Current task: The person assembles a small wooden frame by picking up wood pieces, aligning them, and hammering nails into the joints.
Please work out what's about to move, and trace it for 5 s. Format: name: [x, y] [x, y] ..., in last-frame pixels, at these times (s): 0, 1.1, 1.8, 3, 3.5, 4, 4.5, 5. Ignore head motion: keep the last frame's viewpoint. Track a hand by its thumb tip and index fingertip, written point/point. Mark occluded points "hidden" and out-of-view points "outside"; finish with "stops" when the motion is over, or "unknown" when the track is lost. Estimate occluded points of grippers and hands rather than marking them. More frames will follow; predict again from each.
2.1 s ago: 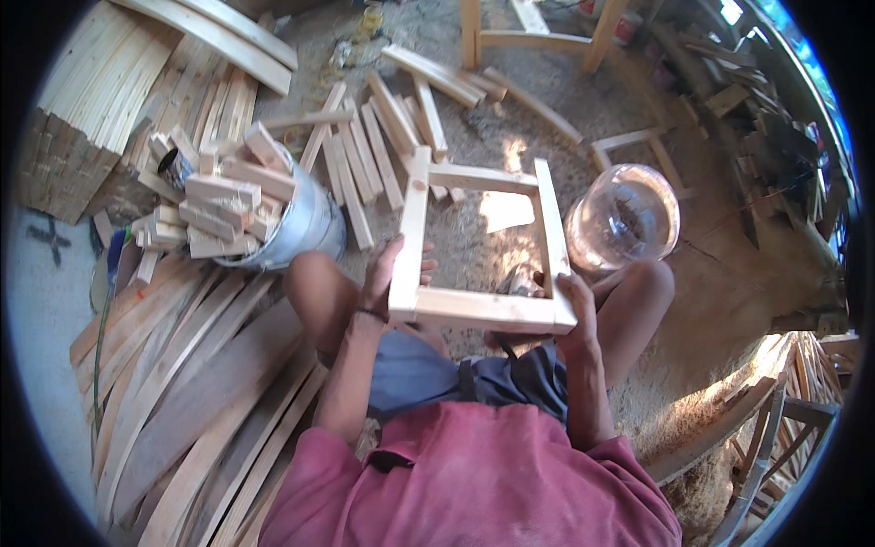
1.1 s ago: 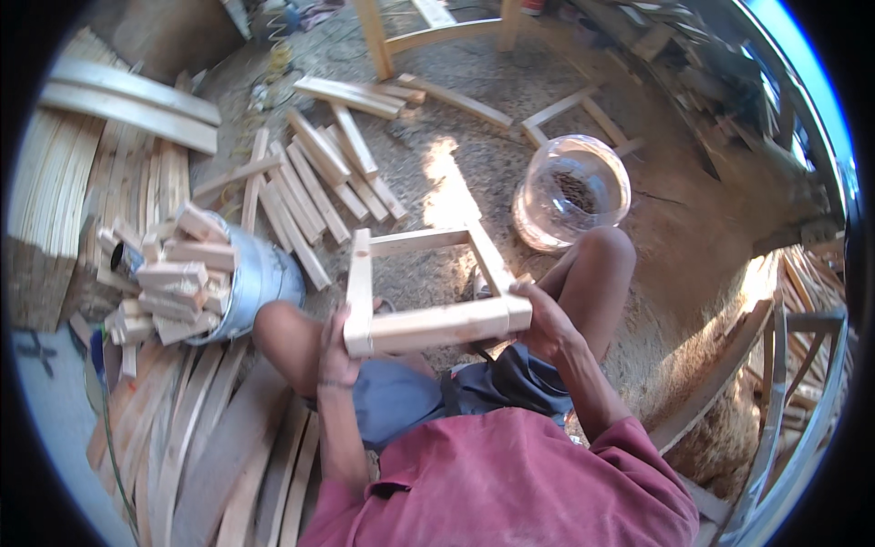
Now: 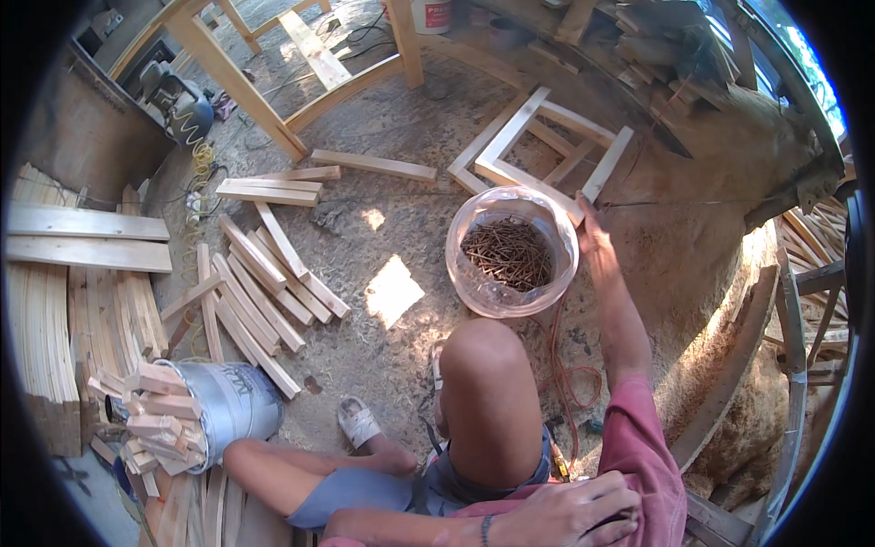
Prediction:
small square wooden frame: [554, 153] [498, 152] stops
left hand: [631, 535]/[627, 514] outside outside [329, 399]/[325, 388] outside [333, 455]/[320, 433] [311, 426]/[297, 402] [335, 457]/[327, 431]
right hand: [581, 191]/[573, 190] [656, 172]/[654, 151] [386, 379]/[371, 356] [323, 382]/[332, 375] [381, 357]/[377, 351] [414, 339]/[411, 333] [399, 313]/[398, 302] [302, 270]/[312, 250]

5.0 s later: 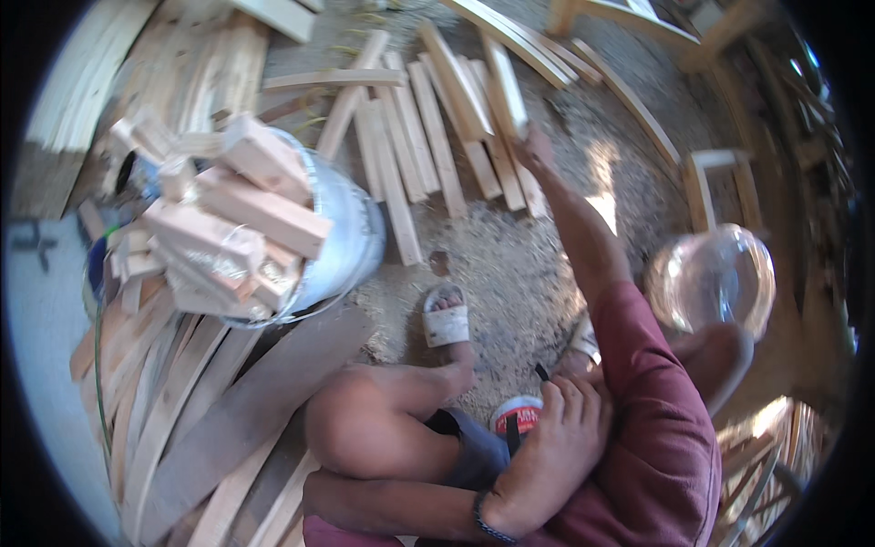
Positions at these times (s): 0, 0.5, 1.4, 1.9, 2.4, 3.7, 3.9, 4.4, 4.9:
straight pale wooden slat: [505, 88] [510, 235] [562, 275] [562, 275] [554, 257] [471, 327] [516, 336] [470, 364] [533, 327]
left hand: [580, 416]/[583, 379] [570, 424]/[588, 392] [541, 390]/[552, 337] [534, 379]/[533, 329] [548, 375]/[547, 333] [516, 341]/[503, 306] [512, 336]/[497, 289] [470, 312]/[449, 271] [480, 321]/[458, 289]
right hand: [503, 138]/[522, 126] [479, 299]/[475, 297] [618, 282]/[622, 285] [616, 283]/[623, 285] [528, 248]/[539, 250] [518, 257]/[524, 252] [530, 259]/[530, 262] [458, 279]/[455, 273] [490, 272]/[498, 258]

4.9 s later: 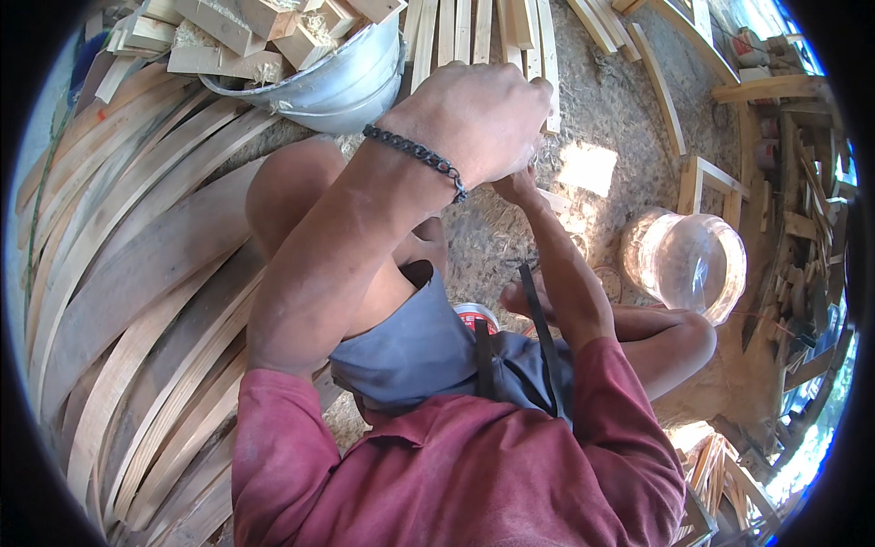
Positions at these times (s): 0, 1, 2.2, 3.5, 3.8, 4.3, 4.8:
straight pale wooden slat: [547, 200] [527, 197] stops
left hand: [530, 139]/[516, 105] [533, 155]/[521, 119] [522, 152]/[519, 119] [517, 153]/[517, 121] [526, 144]/[515, 133] stops

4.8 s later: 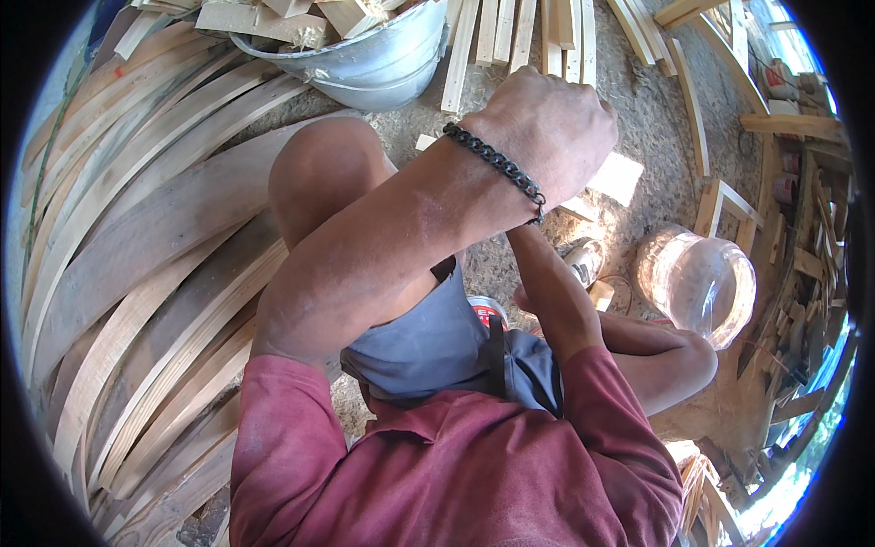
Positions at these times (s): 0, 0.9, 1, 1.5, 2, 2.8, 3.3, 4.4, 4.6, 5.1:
straight pale wooden slat: [577, 208] [577, 208] [577, 208] [556, 193] [548, 188] [540, 185] [569, 200] stops
left hand: [577, 149]/[566, 137] [568, 157]/[560, 130] [574, 169]/[569, 147] [644, 246]/[633, 208] [605, 135]/[598, 112] [590, 142]/[595, 108] [549, 162]/[555, 130] [551, 143]/[546, 111] [536, 139]/[530, 108] [530, 142]/[528, 106]

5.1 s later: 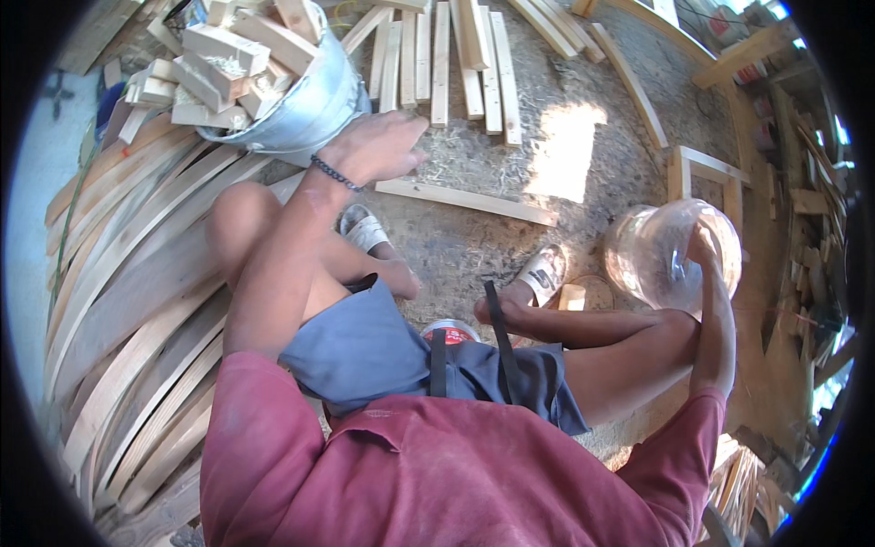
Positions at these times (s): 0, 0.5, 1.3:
handful of nails: hidden [660, 287] [523, 242]
left hand: [418, 158]/[416, 129] [517, 208]/[522, 179] [521, 222]/[540, 223]
right hand: [682, 242]/[686, 237] [678, 270]/[679, 262] [540, 209]/[529, 209]

